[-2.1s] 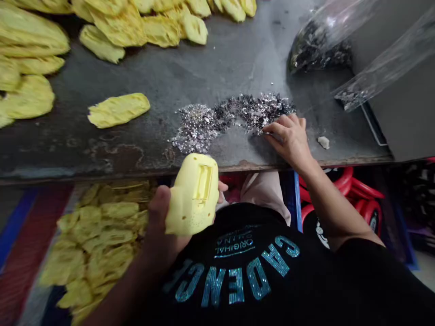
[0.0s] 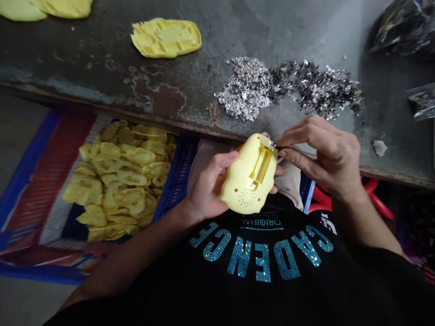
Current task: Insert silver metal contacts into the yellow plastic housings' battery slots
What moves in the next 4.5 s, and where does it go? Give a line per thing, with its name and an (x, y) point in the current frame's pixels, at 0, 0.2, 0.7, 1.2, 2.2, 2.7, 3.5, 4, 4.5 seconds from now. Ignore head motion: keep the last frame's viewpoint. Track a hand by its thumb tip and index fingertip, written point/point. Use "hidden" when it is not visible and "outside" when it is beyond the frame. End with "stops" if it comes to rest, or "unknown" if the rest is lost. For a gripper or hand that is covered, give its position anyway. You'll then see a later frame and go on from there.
yellow plastic housing: (250, 174) (251, 183) (255, 193) (256, 194) (265, 192) (264, 189) (231, 168) (212, 156) (234, 156)
small silver metal contact: (273, 145) (271, 151) (277, 161) (276, 162) hidden hidden hidden hidden hidden
left hand: (245, 150)/(271, 158) (251, 160)/(275, 163) (258, 167)/(282, 173) (258, 171)/(283, 172) (263, 185)/(273, 150) (256, 192)/(271, 166) unknown
right hand: (279, 152)/(275, 150) (277, 158)/(273, 157) (287, 169)/(273, 169) (286, 169)/(273, 169) (276, 177)/(275, 157) (271, 176)/(277, 161) (237, 171)/(238, 164) (291, 130)/(288, 123) (277, 129)/(278, 129)

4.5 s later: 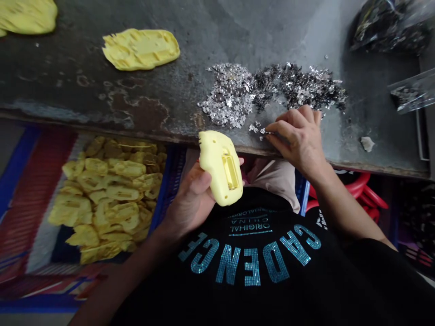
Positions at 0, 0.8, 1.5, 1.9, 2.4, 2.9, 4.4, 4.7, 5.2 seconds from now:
yellow plastic housing: (222, 168) (237, 190) (243, 196) (245, 196) (241, 196) (247, 195) (238, 166) (232, 166) (229, 168)
small silver metal contact: (264, 133) (248, 175) (250, 178) (251, 176) (246, 176) hidden hidden hidden hidden
left hand: (207, 170)/(226, 151) (216, 184)/(250, 169) (227, 188)/(252, 179) (227, 190)/(254, 173) (224, 189)/(253, 177) (244, 206)/(245, 167) (221, 165)/(245, 155) (213, 166)/(239, 155) (217, 168)/(240, 153)
right hand: (265, 134)/(266, 134) (242, 180)/(260, 179) (255, 180)/(257, 180) (256, 174)/(259, 179) (249, 178)/(247, 174) (246, 192)/(239, 160) (296, 121)/(295, 122) (292, 126)/(291, 130) (278, 131)/(274, 129)

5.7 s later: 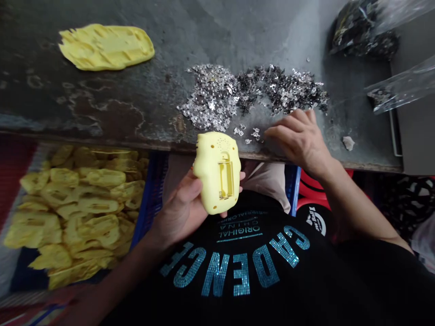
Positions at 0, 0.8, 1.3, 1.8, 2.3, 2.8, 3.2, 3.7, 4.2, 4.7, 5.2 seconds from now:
yellow plastic housing: (218, 172) (215, 171) (220, 171) (229, 189) (234, 206) (235, 202) (236, 197) (223, 187) (97, 182) hidden hidden
yellow plastic housing: (107, 47) (107, 47) (107, 47) (107, 47) (107, 47) (107, 47) (107, 47) (107, 47) (107, 47) (126, 75) (242, 197)
small silver metal contact: hidden hidden (267, 128) (254, 178) (244, 191) (240, 193) hidden hidden hidden hidden hidden
left hand: (200, 175)/(226, 151) (202, 174)/(225, 150) (202, 169)/(232, 148) (207, 188)/(248, 168) (216, 206)/(254, 181) (212, 202)/(249, 170) (222, 213)/(236, 165) (217, 209)/(222, 175) (50, 199)/(103, 173) (118, 178)/(149, 166) (232, 213)/(217, 172)
right hand: (273, 134)/(267, 137) (278, 130)/(268, 126) (269, 128)/(268, 130) (249, 184)/(253, 180) (247, 207)/(248, 193) (246, 209)/(242, 195) (245, 199)/(241, 163) (228, 180)/(220, 151) (147, 107)/(117, 64) (109, 117)/(52, 25) (245, 231)/(218, 184)

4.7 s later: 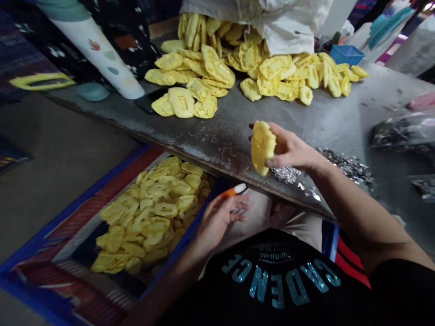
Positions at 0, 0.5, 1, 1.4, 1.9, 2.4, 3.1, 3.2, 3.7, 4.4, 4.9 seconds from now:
yellow plastic housing: (262, 148) (305, 234) (288, 237) (276, 239) (287, 218) (292, 228) (298, 235) stops
small silver metal contact: hidden hidden hidden (337, 191) (335, 190) (314, 209) (316, 215) (315, 216) (314, 217) hidden hidden
left hand: (234, 194)/(239, 190) (293, 246)/(290, 209) unknown
right hand: (256, 166)/(246, 128) (310, 263)/(288, 218) (343, 192)/(338, 190) (341, 196)/(333, 192) (338, 194)/(333, 193) (320, 216)/(313, 213) (321, 221)/(317, 219) (321, 222)/(317, 220) (323, 227)/(315, 218) (310, 227)/(310, 216) (308, 223)/(311, 212)

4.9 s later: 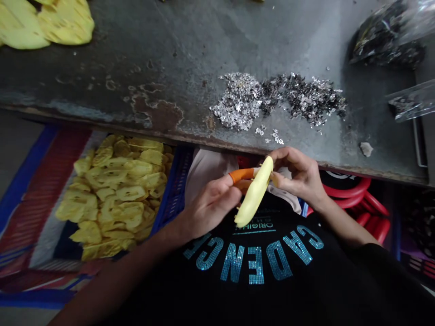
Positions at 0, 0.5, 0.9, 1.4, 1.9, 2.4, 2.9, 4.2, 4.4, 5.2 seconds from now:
yellow plastic housing: (255, 191) (199, 159) (216, 169) (239, 189) (245, 198) (251, 189) (267, 189) (249, 183) (253, 191) (254, 191)
small silver metal contact: hidden (271, 134) (261, 131) (251, 174) (252, 182) hidden hidden hidden hidden hidden
small silver metal contact: hidden hidden hidden hidden hidden hidden hidden (260, 165) (259, 175) (258, 174)
left hand: (239, 189)/(256, 173) (204, 183)/(207, 135) (187, 158)/(230, 151) (225, 167)/(255, 168) (238, 178)/(260, 172) (239, 185)/(251, 158) (268, 214)/(268, 186) (238, 171)/(259, 155) (242, 184)/(261, 156) (243, 189)/(259, 160)
right hand: (265, 175)/(269, 162) (265, 142)/(265, 139) (263, 132)/(262, 132) (257, 179)/(251, 175) (261, 189)/(257, 184) (260, 185)/(253, 162) (268, 186)/(277, 160) (258, 165)/(270, 167) (248, 178)/(267, 176) (266, 181)/(260, 178)

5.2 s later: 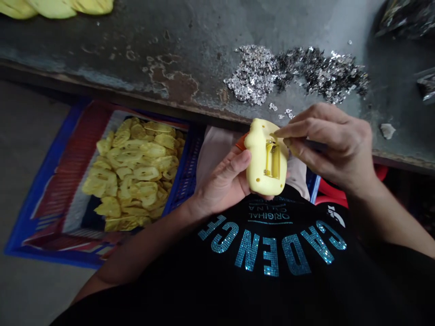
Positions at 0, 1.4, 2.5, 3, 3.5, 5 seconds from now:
yellow plastic housing: (266, 158) (238, 138) hidden hidden hidden hidden
yellow plastic housing: (92, 5) (92, 5) (126, 15) (223, 181) hidden (258, 160)
left hand: (258, 146)/(272, 132) (229, 148)/(235, 139) (128, 132)/(132, 127) (219, 188)/(226, 176) unknown
right hand: (281, 142)/(273, 143) (243, 127)/(235, 97) (146, 36)/(146, 39) (301, 131)/(290, 123) (322, 113)/(319, 115) (286, 139)/(283, 137)

